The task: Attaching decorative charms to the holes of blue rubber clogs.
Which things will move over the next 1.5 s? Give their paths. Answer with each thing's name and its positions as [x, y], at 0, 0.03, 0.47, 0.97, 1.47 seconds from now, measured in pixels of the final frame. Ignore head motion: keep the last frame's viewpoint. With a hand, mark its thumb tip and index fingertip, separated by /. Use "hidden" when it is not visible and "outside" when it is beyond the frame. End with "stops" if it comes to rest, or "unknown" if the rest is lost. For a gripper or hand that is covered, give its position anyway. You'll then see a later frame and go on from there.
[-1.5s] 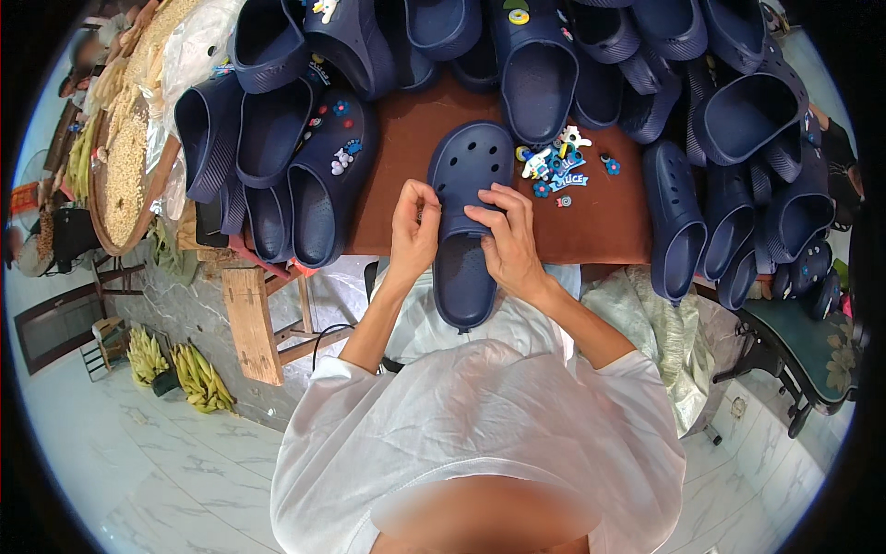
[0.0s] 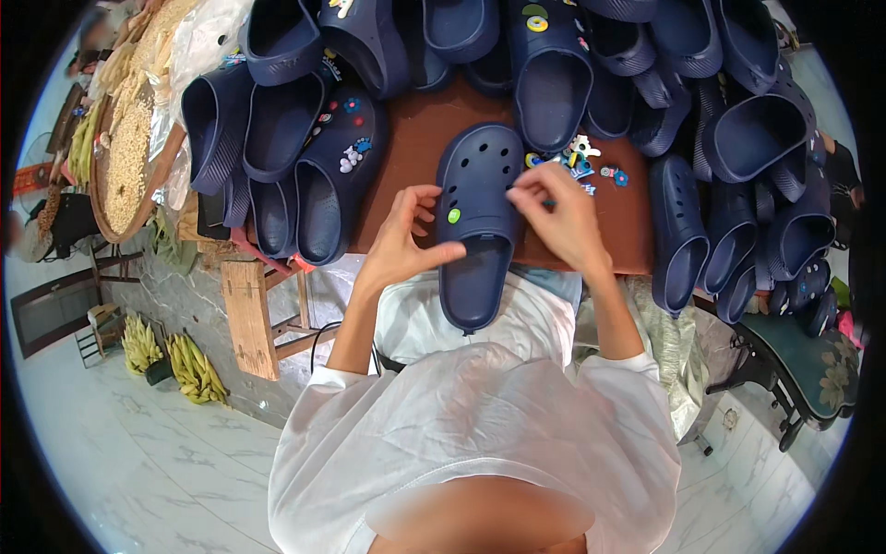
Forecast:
left hand: [456, 243]/[440, 192] [459, 249]/[441, 190] [433, 253]/[425, 193] [434, 253]/[433, 206] [477, 287]/[479, 265]
right hand: [523, 189]/[530, 182] [507, 197]/[515, 189] [444, 232]/[480, 209] [452, 205]/[469, 195] [623, 184]/[624, 168]

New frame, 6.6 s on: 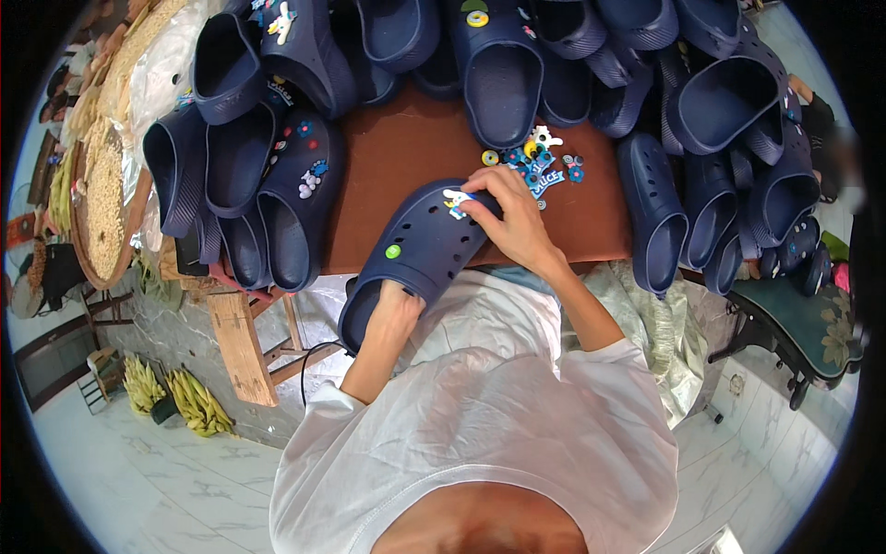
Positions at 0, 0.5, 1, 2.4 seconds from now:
navy blue rubber clog: [415, 258] [422, 250] [427, 245] [430, 243]
white long-eared cartoon charm: [455, 202] [453, 188] [458, 186] [464, 182]
small number 10 charm: [541, 204] [541, 204] [530, 197] [473, 215]
right hand: [465, 206]/[473, 191] [545, 170]/[546, 161] [527, 193]/[537, 182] [477, 225]/[475, 209]

